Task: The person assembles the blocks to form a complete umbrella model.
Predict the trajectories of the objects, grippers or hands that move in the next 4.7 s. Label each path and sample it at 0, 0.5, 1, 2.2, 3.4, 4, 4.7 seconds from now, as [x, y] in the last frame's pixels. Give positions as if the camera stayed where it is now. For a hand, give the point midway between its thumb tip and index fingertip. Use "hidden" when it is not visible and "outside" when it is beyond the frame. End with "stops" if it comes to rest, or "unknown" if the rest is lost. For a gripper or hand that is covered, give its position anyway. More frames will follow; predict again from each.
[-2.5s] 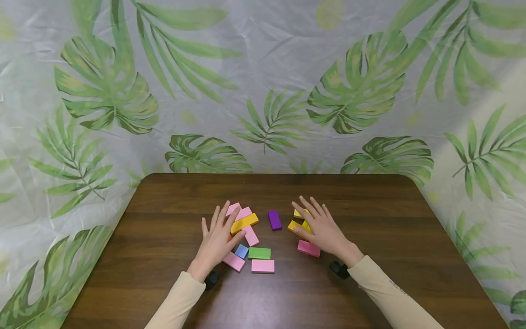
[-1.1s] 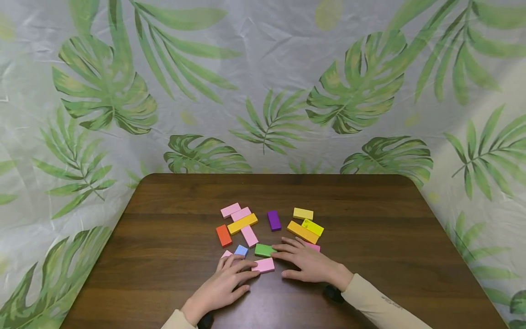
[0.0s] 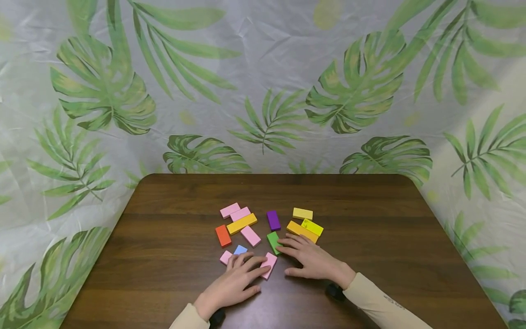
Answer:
light pink block: [269, 266] [272, 267] [276, 267] [276, 267] hidden [276, 274] [276, 283]
green block: [275, 243] [274, 242] [275, 243] [274, 243] [274, 246] [274, 250] [274, 256]
purple block: [274, 220] [274, 220] [274, 220] [273, 220] [274, 225] [274, 229] [274, 235]
right hand: [283, 258] [282, 259] [285, 258] [285, 235] [284, 243] [284, 245] [284, 251]

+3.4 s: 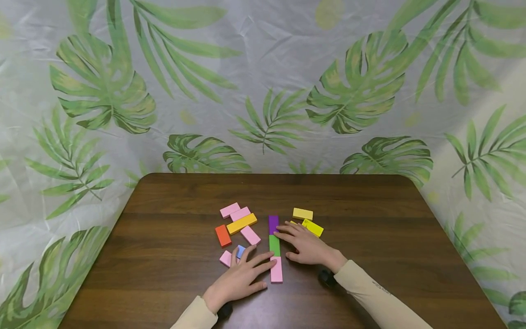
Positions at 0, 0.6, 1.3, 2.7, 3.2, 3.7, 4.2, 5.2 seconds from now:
green block: [275, 246] [274, 250] [274, 256] stops
purple block: [274, 225] [274, 229] [274, 234] stops
pale yellow block: [302, 214] [302, 214] [302, 214] [305, 213] [316, 212] [323, 212] stops
bright yellow block: [313, 228] [313, 228] [313, 228] [309, 228] [319, 229] [325, 230] [326, 228] [329, 225]
right hand: [284, 243] [284, 245] [284, 251] [309, 225] [320, 224] [325, 224] [305, 227] [295, 224]

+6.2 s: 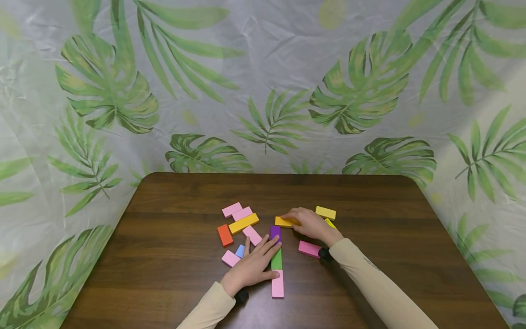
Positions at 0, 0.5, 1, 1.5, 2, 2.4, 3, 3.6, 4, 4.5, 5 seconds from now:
long orange-yellow block: [244, 223] [244, 223] [244, 223] [244, 223] [244, 223] [244, 223] [245, 223] [253, 221] [257, 220] stops
light pink block: [232, 209] [232, 209] [232, 209] [232, 209] [230, 208] [212, 210] stops
light pink block: [242, 214] [242, 214] [242, 214] [243, 214] [238, 213] [222, 215] stops

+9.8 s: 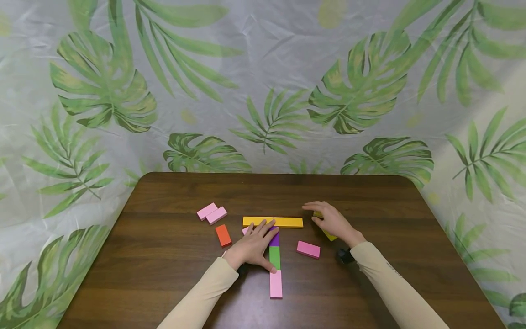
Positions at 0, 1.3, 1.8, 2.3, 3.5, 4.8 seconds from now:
pale yellow block: [320, 214] [311, 214] stops
right hand: [310, 213] [312, 210] [311, 213] [310, 215] [309, 214] [326, 231]

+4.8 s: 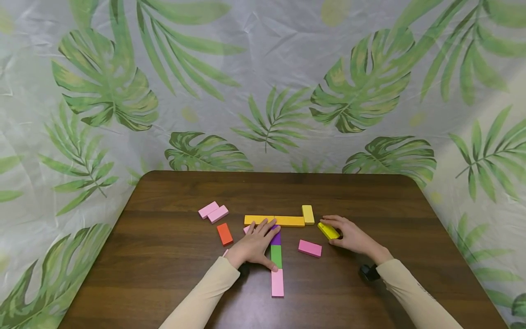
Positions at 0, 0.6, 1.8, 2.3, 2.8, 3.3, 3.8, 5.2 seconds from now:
bright yellow block: [329, 231] [326, 219] [309, 200] [306, 194] [305, 194] stops
right hand: [328, 230] [325, 218] [309, 199] [305, 193] [304, 193] [304, 194] [307, 200] [307, 202]

